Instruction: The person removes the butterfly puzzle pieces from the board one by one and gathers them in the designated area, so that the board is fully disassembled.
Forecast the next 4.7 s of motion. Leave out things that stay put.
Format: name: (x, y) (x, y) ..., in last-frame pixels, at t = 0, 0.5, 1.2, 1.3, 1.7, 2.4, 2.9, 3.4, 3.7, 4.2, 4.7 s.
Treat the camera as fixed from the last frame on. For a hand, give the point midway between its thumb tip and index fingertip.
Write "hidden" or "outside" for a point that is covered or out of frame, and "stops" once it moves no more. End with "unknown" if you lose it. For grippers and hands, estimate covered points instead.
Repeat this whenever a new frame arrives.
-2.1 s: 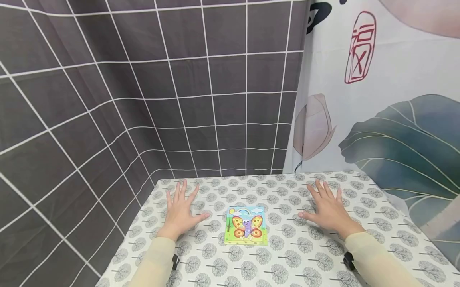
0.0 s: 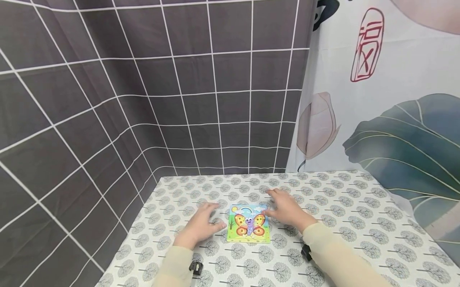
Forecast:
left hand: (225, 215) (230, 221) (234, 228) (235, 229) (238, 233) stops
right hand: (268, 202) (260, 204) (250, 210) (249, 211) (246, 215) (244, 215) (243, 214) (244, 214) (244, 213) (245, 210) (245, 210)

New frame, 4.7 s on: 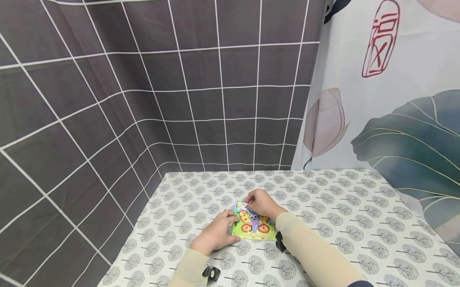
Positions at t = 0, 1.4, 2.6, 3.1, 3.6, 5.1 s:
puzzle piece with yellow sun: (243, 206) (267, 202) (280, 209) stops
right hand: (250, 207) (275, 202) (289, 208) (289, 210) (291, 208) (285, 205)

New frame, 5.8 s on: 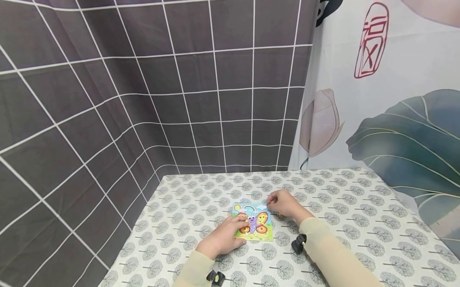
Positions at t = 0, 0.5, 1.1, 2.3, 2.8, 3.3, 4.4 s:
right hand: (271, 208) (264, 209) (259, 213) (255, 213) (256, 214) (256, 213) (259, 210)

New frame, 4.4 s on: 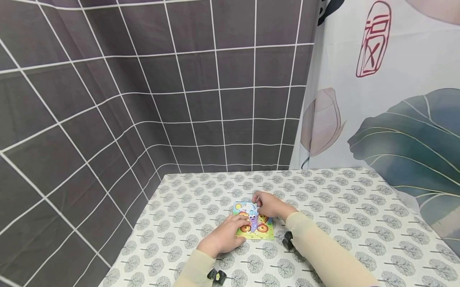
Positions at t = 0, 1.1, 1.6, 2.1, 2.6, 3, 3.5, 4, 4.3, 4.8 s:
puzzle piece with rainbow and antennae: (252, 208) (252, 208) (257, 208) (265, 207) (275, 205) (284, 204) (291, 206) (296, 208) stops
right hand: (260, 209) (261, 210) (266, 210) (274, 208) (285, 206) (293, 205) (301, 208) (306, 209) stops

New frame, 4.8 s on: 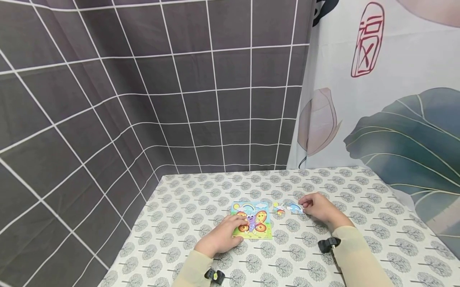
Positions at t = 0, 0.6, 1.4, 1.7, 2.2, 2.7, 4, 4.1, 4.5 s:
left hand: (249, 231) (249, 232) (260, 232) stops
right hand: (306, 210) (306, 210) (304, 209) (299, 208) (291, 208) (281, 208) (266, 211) stops

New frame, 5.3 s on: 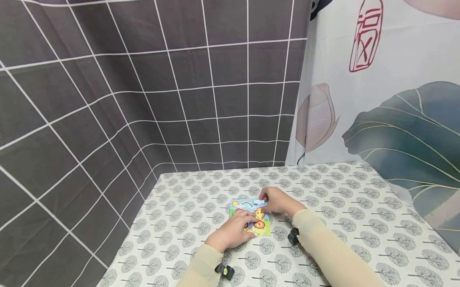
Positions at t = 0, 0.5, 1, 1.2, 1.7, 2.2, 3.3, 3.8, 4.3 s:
puzzle piece with cloud and wing tip: (260, 204) (261, 204) (262, 204) (263, 203) (269, 203) (278, 205) (300, 204) (306, 205) (309, 205)
right hand: (264, 207) (265, 208) (266, 207) (268, 206) (274, 206) (283, 207) (306, 206) (312, 207) (315, 207)

